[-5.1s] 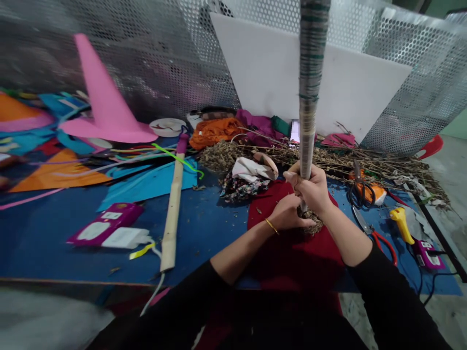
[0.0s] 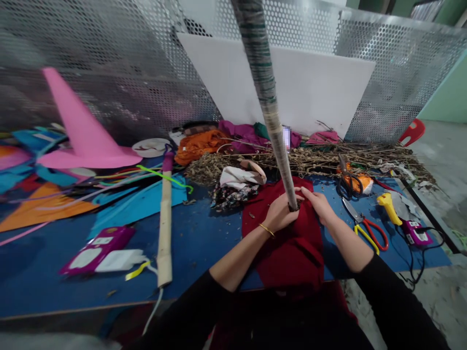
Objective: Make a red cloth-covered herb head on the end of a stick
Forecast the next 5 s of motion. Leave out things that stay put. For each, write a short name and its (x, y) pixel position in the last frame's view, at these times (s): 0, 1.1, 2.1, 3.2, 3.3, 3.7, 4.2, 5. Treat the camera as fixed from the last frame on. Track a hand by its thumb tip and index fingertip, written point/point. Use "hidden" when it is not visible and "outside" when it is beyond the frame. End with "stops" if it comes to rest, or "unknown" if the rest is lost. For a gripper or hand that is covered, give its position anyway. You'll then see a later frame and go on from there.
long thread-wrapped stick: (269, 107) (278, 111) (251, 105) (274, 115) (274, 114) (265, 113) (265, 103) (270, 109)
left hand: (297, 210)/(303, 201) (302, 209)/(298, 192) (303, 211)/(298, 204) (304, 214)/(301, 206) (303, 211)/(300, 207) (300, 208)/(301, 205) (302, 207)/(301, 205) (296, 200)/(303, 187)

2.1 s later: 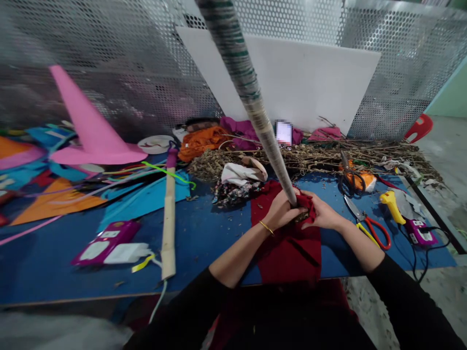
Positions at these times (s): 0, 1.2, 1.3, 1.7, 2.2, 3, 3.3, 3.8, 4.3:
long thread-wrapped stick: (252, 100) (275, 111) (275, 110) (266, 109) (266, 98) (270, 104) (295, 111) (304, 129) (340, 108)
ball of dried herbs: (301, 216) hidden hidden hidden hidden hidden hidden hidden (285, 212)
left hand: (304, 209)/(300, 202) (305, 212)/(302, 204) (304, 208)/(301, 204) (301, 205)/(302, 202) (303, 205)/(302, 203) (297, 198)/(304, 185) (296, 198)/(298, 198) (293, 198)/(294, 200) (288, 197)/(295, 193)
right hand: (302, 230)/(300, 192) (302, 188)/(295, 186) (303, 188)/(294, 187) (298, 191)/(303, 178) (299, 220)/(302, 195) (299, 204)/(295, 187) (301, 203)/(303, 180) (291, 210)/(289, 197) (296, 205)/(293, 198)

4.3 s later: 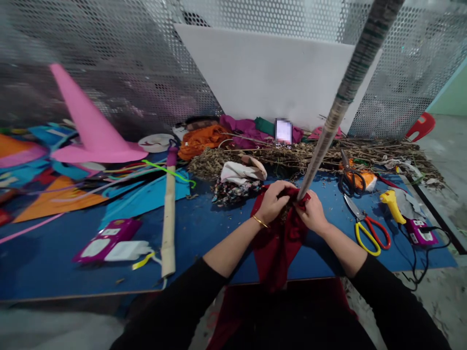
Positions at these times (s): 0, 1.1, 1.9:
long thread-wrapped stick: (341, 105) (349, 108) (318, 99)
left hand: (287, 196)/(295, 191) (280, 182)/(276, 184) (292, 207)/(294, 204)

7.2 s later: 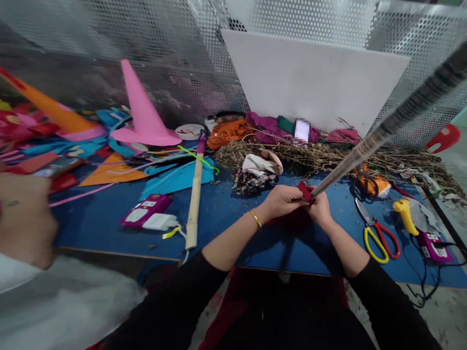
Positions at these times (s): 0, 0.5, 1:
left hand: (306, 203)/(307, 204) (279, 216)/(282, 216) (273, 203)/(278, 198)

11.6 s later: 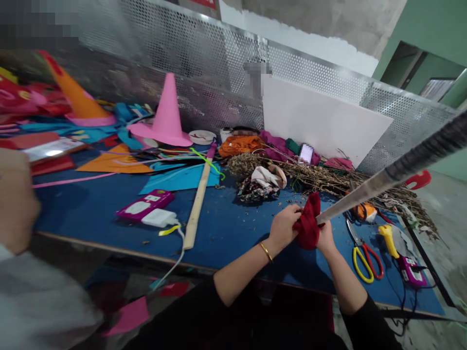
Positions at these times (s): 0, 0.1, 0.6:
long thread-wrapped stick: hidden (390, 160) (389, 174)

